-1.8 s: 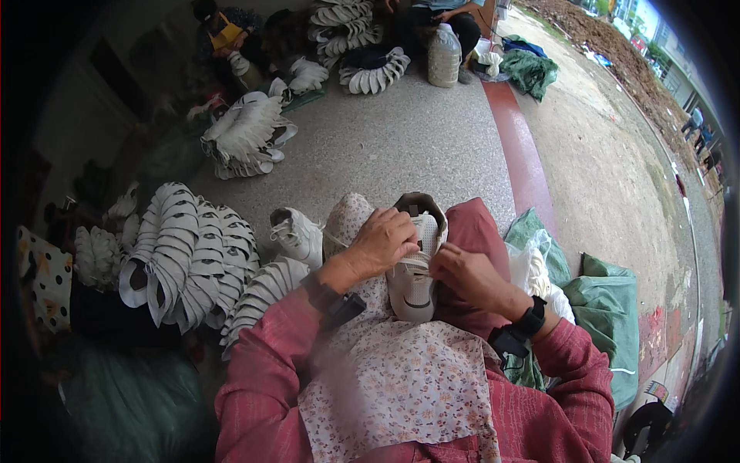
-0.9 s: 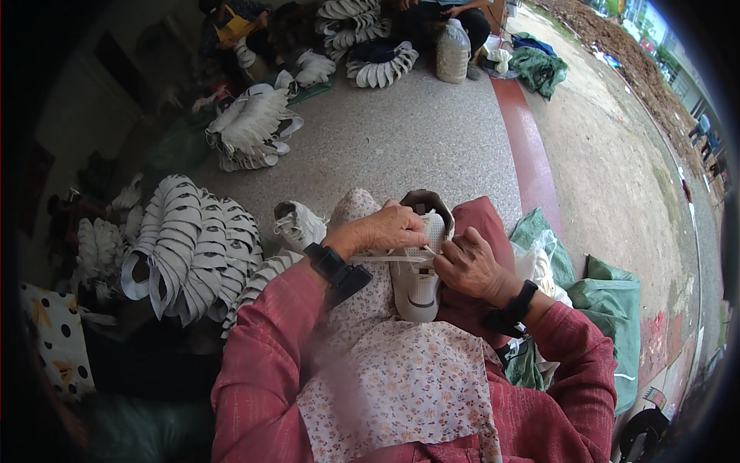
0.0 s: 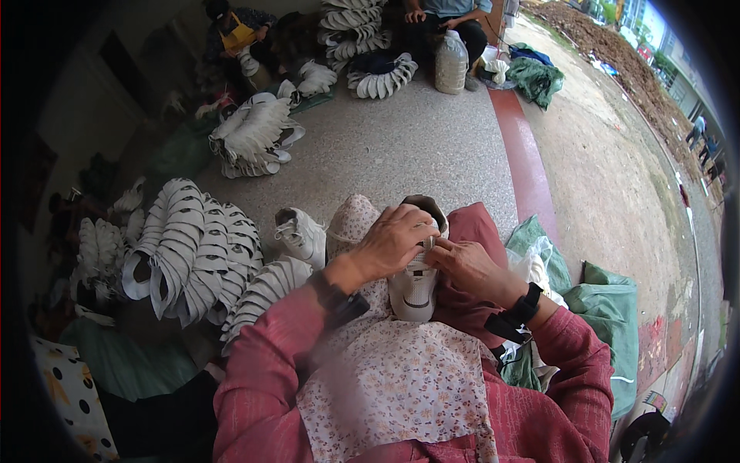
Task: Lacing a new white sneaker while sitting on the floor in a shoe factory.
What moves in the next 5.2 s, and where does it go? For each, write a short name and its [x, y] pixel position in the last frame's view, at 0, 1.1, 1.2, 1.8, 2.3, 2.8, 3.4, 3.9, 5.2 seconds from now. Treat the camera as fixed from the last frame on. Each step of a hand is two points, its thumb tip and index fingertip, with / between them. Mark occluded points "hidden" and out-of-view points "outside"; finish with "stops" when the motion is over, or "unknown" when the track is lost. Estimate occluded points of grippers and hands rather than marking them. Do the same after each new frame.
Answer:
white sneaker with brown lining: [414, 269] [413, 259] [413, 259] [410, 259] [414, 259] [414, 259] [411, 254] [408, 256] [403, 255]
white shoelace: [419, 265] [413, 262] [413, 261] [402, 262] [406, 261] [414, 264] [402, 272] [404, 268] [402, 274]
left hand: [423, 248]/[429, 237] [422, 228]/[421, 228] [420, 220]/[420, 223] [362, 260]/[386, 270] [224, 264]/[231, 260] [257, 241]/[265, 245] [394, 267]/[393, 262] [392, 270]/[393, 265] [397, 269]/[392, 270]
right hand: [439, 270]/[434, 262] [443, 273]/[448, 270] [444, 276]/[449, 273] [427, 243]/[433, 236] [552, 234]/[555, 247] [550, 277]/[550, 285] [412, 271]/[413, 269] [414, 272]/[413, 270] [409, 271]/[406, 270]

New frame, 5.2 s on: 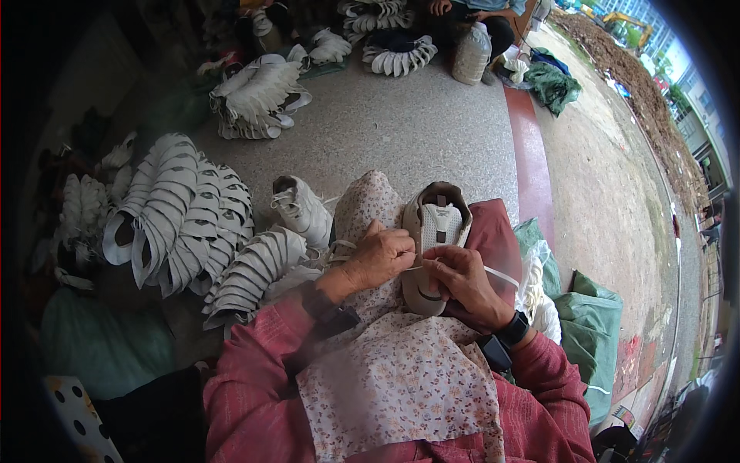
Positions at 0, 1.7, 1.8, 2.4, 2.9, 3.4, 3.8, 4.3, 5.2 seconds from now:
white sneaker with brown lining: [430, 245] [448, 250] [441, 249] [480, 258] [480, 258] [480, 258] [480, 258] [456, 253] [452, 263]
white shoelace: [419, 264] [459, 247] [450, 246] [457, 250] [482, 274] [435, 252] [438, 256] [444, 252] [452, 256]
left hand: [414, 257]/[407, 258] [420, 267]/[423, 262] [419, 263]/[422, 260] [476, 288]/[493, 286] [449, 260]/[449, 250] [242, 232]/[242, 253] [420, 242]/[420, 232] [449, 244]/[450, 240] [453, 247]/[453, 242]
right hand: [429, 262]/[424, 260] [665, 183]/[669, 188] [665, 181]/[669, 192] [663, 232]/[660, 209] [677, 296]/[676, 300] [581, 229]/[577, 224] [477, 250]/[473, 246] [468, 250]/[465, 250] [464, 256]/[467, 236]

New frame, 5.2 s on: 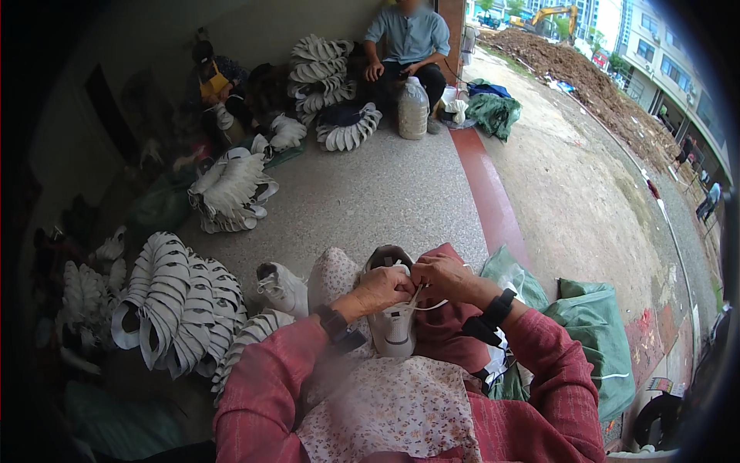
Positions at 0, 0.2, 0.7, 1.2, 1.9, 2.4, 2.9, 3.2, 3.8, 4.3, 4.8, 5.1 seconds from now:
white shoelace: [410, 304] [409, 309] [384, 302] [386, 306] [392, 289] [392, 292] [394, 298] [389, 295] [384, 293] [387, 298] [374, 306] [372, 311]
left hand: [410, 297]/[409, 293] [396, 287]/[395, 287] [252, 233]/[248, 230] [360, 314]/[353, 313] [381, 285]/[381, 273] [386, 293]/[384, 281] [394, 289]/[380, 284] [378, 254]/[375, 265] [342, 281]/[364, 291] [212, 291]/[222, 292] [179, 303]/[188, 292] [216, 286]/[223, 286]
right hand: [421, 302]/[419, 284] [417, 301]/[418, 287] [415, 286]/[410, 277] [412, 302]/[409, 297] [426, 297]/[412, 294] [413, 307]/[410, 303] [416, 303]/[416, 299] [425, 310]/[426, 307] [394, 288]/[400, 286] [561, 284]/[559, 293] [404, 300]/[401, 294] [391, 305]/[391, 301]

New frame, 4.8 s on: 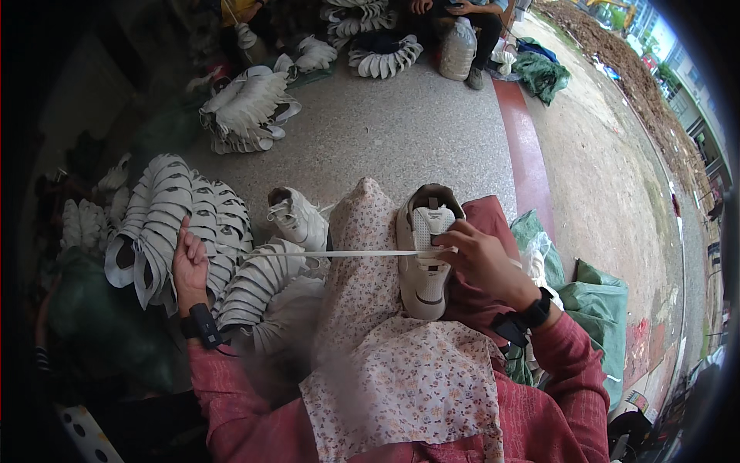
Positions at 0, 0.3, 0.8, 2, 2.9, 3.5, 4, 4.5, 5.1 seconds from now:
white sneaker with brown lining: [427, 251] [424, 252] [424, 257] [427, 258] [434, 253] [434, 251] [452, 257] stops
white shoelace: [410, 252] [407, 258] [412, 252] [416, 254] [442, 245] [445, 243] [485, 253] [450, 250] [458, 251]
left hand: [177, 231]/[188, 218] [221, 211]/[230, 211] [401, 242]/[399, 239] [407, 246]/[410, 224] [416, 263]/[414, 250] [409, 265]/[412, 250] [484, 270]/[482, 256] [148, 216]/[150, 225] [159, 201]/[171, 194]
right hand: [447, 253]/[444, 245] [431, 255]/[430, 251] [428, 246]/[427, 243] [427, 245]/[423, 242] [478, 200]/[462, 200] [646, 200]/[646, 207] [707, 235]/[702, 248] [499, 249]/[500, 245] [641, 257]/[638, 266]

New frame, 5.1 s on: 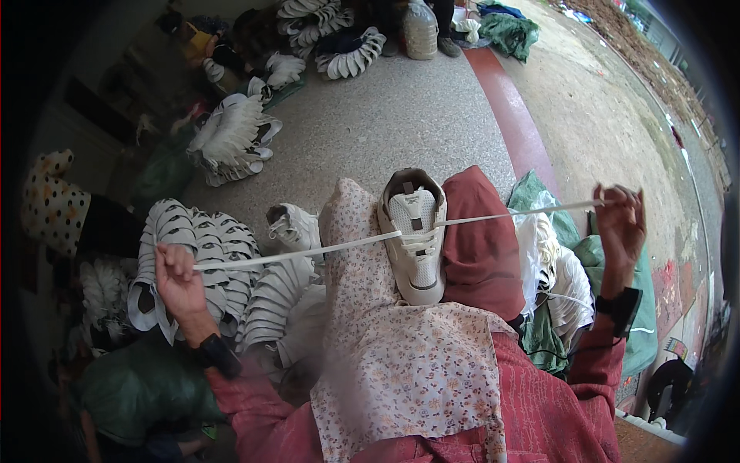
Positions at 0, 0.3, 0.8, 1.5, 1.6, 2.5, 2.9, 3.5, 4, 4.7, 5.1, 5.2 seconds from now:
white sneaker with brown lining: [414, 237] [414, 237] [414, 237] [405, 242] [405, 242] [408, 240] [415, 240] [420, 237] [431, 233] [419, 238] stops
white shoelace: [416, 234] [413, 235] [414, 234] [417, 237] [418, 237] [410, 236] [418, 235] [412, 232] [389, 232] [416, 237] stops
left hand: [156, 250]/[164, 242] [130, 267]/[134, 255] [337, 232]/[341, 224] [405, 236]/[404, 232] [406, 236]/[405, 232] [398, 219]/[395, 215] [409, 229]/[404, 223] [370, 221]/[369, 220] [209, 269]/[206, 269] [403, 234]/[404, 231] [402, 229]/[397, 226] [403, 227]/[397, 225]
right hand: [642, 194]/[641, 205] [622, 213]/[617, 202] [558, 194]/[550, 191] [437, 231]/[434, 227] [437, 230]/[434, 227] [430, 220]/[425, 211] [429, 211]/[424, 204] [429, 213]/[424, 202] [427, 190]/[422, 177] [429, 232]/[429, 225] [429, 221]/[429, 221] [425, 221]/[425, 218]

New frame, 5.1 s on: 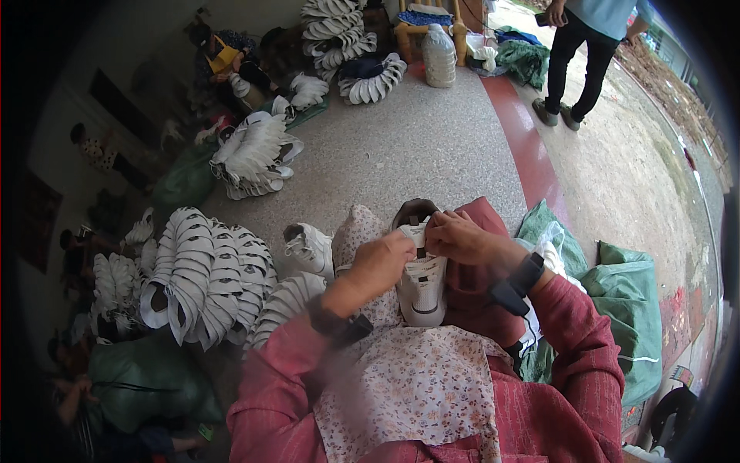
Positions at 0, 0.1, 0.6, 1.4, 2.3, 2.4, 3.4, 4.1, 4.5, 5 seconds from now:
white shoelace: [420, 264] [417, 265] [398, 268] [414, 265] [418, 258] [416, 259] [418, 261] [418, 263] [419, 266] [422, 269]
left hand: [407, 256]/[402, 253] [408, 254]/[402, 252] [337, 246]/[329, 252] [407, 257]/[399, 257] [401, 247]/[400, 248] [403, 249]/[402, 247] [407, 251]/[404, 254] [411, 260]/[406, 257] [412, 256]/[406, 227] [413, 261]/[421, 240]
right hand: [433, 249]/[433, 249] [429, 249]/[430, 246] [424, 234]/[420, 214] [414, 234]/[413, 234] [418, 245]/[413, 235] [417, 244]/[413, 235] [418, 238]/[414, 235] [419, 239]/[414, 234] [420, 239]/[419, 238] [435, 260]/[433, 255]

